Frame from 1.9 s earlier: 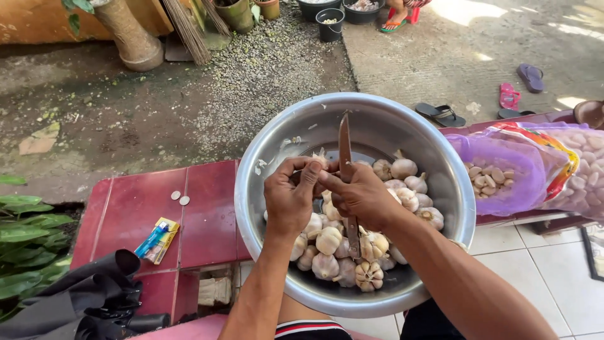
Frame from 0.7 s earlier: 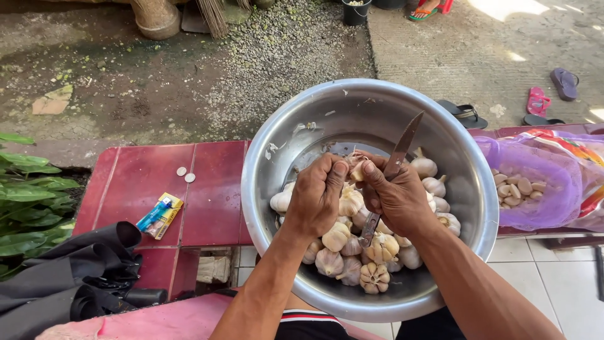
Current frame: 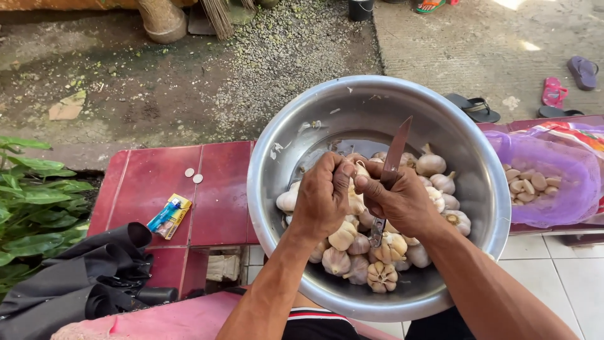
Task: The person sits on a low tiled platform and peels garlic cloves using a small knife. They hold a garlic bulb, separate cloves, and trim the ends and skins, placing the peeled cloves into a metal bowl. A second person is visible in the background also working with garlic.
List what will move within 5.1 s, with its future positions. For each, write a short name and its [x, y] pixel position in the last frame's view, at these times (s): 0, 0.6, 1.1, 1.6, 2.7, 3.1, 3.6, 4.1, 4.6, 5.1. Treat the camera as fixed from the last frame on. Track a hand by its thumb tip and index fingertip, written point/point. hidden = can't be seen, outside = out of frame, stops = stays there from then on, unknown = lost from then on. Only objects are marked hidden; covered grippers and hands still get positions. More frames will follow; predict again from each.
small knife: [389, 176] [399, 172] [394, 175] [397, 174] [401, 174] [400, 173] [402, 170] [402, 172] [402, 174] [392, 176]
left hand: [348, 165]/[348, 176] [364, 174]/[363, 171] [343, 164]/[347, 172] [359, 173]/[362, 147] [345, 160]/[350, 165] [341, 157]/[352, 168] [346, 163]/[353, 179] [343, 165]/[360, 164] [366, 175]/[367, 173] [346, 165]/[353, 159]
right hand: [359, 180]/[354, 163] [374, 167]/[374, 161] [366, 174]/[359, 159] [374, 177]/[366, 162] [376, 173]/[369, 160] [377, 171]/[370, 153] [368, 178]/[367, 161] [378, 168]/[370, 153] [378, 165]/[374, 157] [373, 176]/[363, 157]

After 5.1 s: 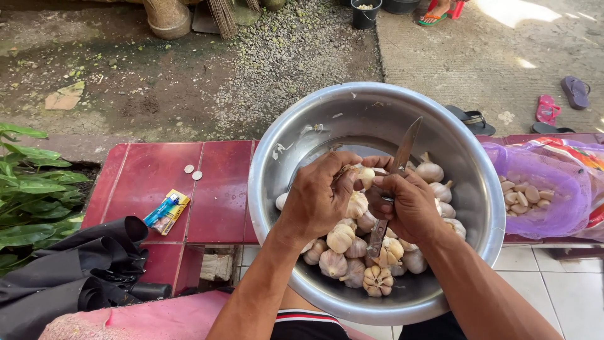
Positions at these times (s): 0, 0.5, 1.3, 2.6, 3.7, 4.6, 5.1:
small knife: [394, 181] [393, 181] [388, 186] [570, 228] [553, 306] [454, 164] [404, 133]
yellowish garlic bulb: hidden hidden hidden hidden [398, 228] [412, 154] [368, 129]
left hand: [350, 169]/[357, 163] [366, 175]/[361, 175] [344, 163]/[347, 166] [308, 140]/[327, 131] [378, 252]/[399, 246] [425, 156]/[419, 141] [369, 119]/[368, 112]
right hand: [375, 181]/[366, 161] [371, 180]/[363, 160] [368, 178]/[352, 165] [530, 212]/[529, 201] [517, 290]/[506, 274] [418, 174]/[401, 154] [380, 134]/[371, 130]

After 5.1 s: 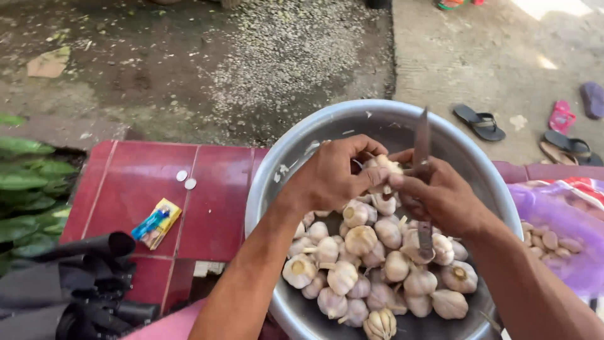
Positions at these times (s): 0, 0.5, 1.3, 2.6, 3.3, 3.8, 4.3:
small knife: [423, 179] [522, 307] [522, 290] [529, 301] [526, 297] [536, 297] [558, 305]
yellowish garlic bulb: [382, 172] [465, 308] [474, 286] [475, 288] [479, 279] [512, 276] [534, 285]
left hand: [386, 168]/[384, 154] [329, 211]/[348, 194] [319, 218]/[342, 180] [347, 215]/[372, 184] [337, 201]/[352, 183] [491, 276]/[506, 236] [501, 192]/[470, 200]
right hand: [395, 178]/[385, 167] [487, 313]/[461, 285] [491, 292]/[473, 276] [494, 289]/[472, 280] [506, 287]/[484, 267] [540, 282]/[509, 254] [567, 291]/[523, 295]

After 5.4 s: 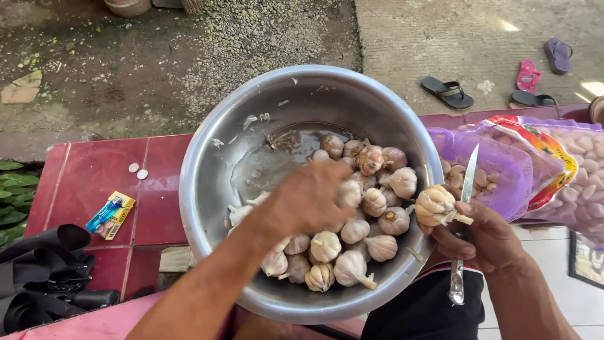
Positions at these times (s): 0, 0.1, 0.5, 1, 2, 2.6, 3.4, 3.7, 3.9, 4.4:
small knife: [462, 222] [461, 221] [391, 168] [313, 172] [366, 206] [333, 226] [290, 149] [286, 154] [292, 149] [293, 156]
yellowish garlic bulb: [435, 205] [431, 204] [351, 164] [277, 174] [330, 199] [293, 227] stops
small garlic clove: hidden hidden hidden hidden [262, 178] [233, 158] [246, 174] [243, 167] [239, 168] [247, 162]
tan garlic clove: hidden hidden hidden hidden [249, 167] [219, 157] [231, 176] [228, 173] [221, 174] [235, 170]
left hand: [350, 213]/[343, 196] [381, 239]/[359, 219] [324, 194]/[320, 163] [269, 192]/[259, 171] [252, 178]/[251, 150] [228, 165]/[224, 140] [242, 180]/[238, 161] [232, 175]/[229, 156] [234, 175]/[231, 156] [244, 173]/[239, 157]
right hand: [460, 206]/[430, 221] [454, 204]/[424, 204] [364, 163]/[354, 154] [279, 193]/[276, 163] [335, 201]/[326, 180] [309, 253]/[313, 225] [261, 178]/[258, 168] [254, 174]/[248, 165] [262, 167]/[263, 150] [267, 166]/[257, 146]

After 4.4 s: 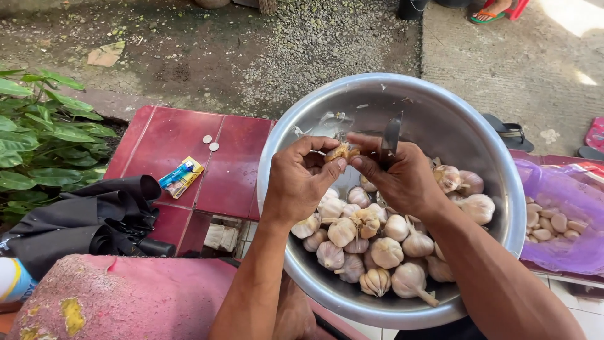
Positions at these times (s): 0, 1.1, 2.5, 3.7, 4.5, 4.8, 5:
small knife: [388, 156] hidden [391, 160] [400, 155] stops
small garlic clove: [343, 152] [334, 152] [348, 163] [359, 157] [358, 154] [355, 153] [360, 155]
tan garlic clove: [331, 157] [312, 163] [320, 167] [328, 173] [322, 172] [328, 174] [328, 174]
left hand: [341, 161]/[337, 145] [335, 155]/[332, 143] [345, 151]/[347, 151] [347, 163]/[351, 173] [347, 158]/[349, 159] stops
right hand: [360, 159]/[353, 139] [360, 164]/[343, 130] [351, 165]/[352, 156] [366, 155]/[367, 150] [363, 159]/[369, 150] [361, 162]/[358, 147] [369, 161]/[363, 149]

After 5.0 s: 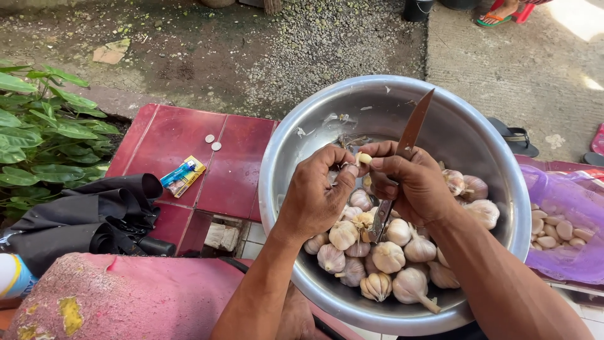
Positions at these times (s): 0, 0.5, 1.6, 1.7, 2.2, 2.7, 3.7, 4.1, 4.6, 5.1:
small knife: [401, 161] [400, 160] outside outside [405, 135] [372, 146] [357, 164] stops
small garlic clove: [363, 158] [362, 159] [563, 225] hidden hidden hidden hidden hidden hidden hidden
tan garlic clove: [331, 177] [311, 165] hidden hidden [326, 148] [326, 143] [330, 147] [337, 155] stops
left hand: [350, 165]/[353, 165] [333, 154]/[335, 148] [340, 169]/[338, 167] [342, 164]/[330, 166] [332, 156]/[327, 137] [329, 148]/[328, 132] [326, 150]/[336, 134] [333, 160]/[342, 139] [339, 165]/[345, 144] [343, 164]/[346, 142]
right hand: [372, 164]/[366, 152] [371, 164]/[363, 151] [571, 231]/[561, 226] [573, 228]/[567, 227] [364, 139]/[366, 118] [343, 155]/[341, 139] [346, 169]/[333, 142] [350, 174]/[340, 158] [348, 171]/[346, 166] [352, 176]/[342, 157]

